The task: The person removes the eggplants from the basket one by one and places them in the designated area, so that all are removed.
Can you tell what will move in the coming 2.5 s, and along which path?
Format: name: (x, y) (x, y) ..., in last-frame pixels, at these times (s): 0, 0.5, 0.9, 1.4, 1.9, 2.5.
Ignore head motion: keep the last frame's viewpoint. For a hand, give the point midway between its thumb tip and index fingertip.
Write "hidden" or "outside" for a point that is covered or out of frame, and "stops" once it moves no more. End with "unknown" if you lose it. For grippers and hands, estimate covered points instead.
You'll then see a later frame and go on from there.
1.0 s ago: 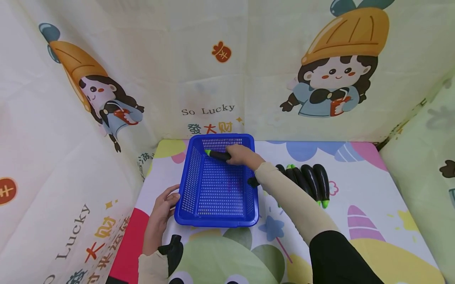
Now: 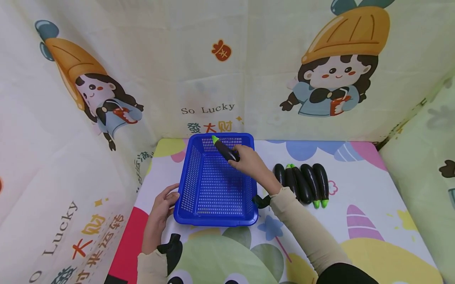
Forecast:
dark purple eggplant with green stem: (225, 151) (237, 149) (246, 151) (259, 155) (267, 166) (267, 177)
right hand: (229, 158) (239, 157) (248, 159) (260, 164) (270, 174) (269, 183)

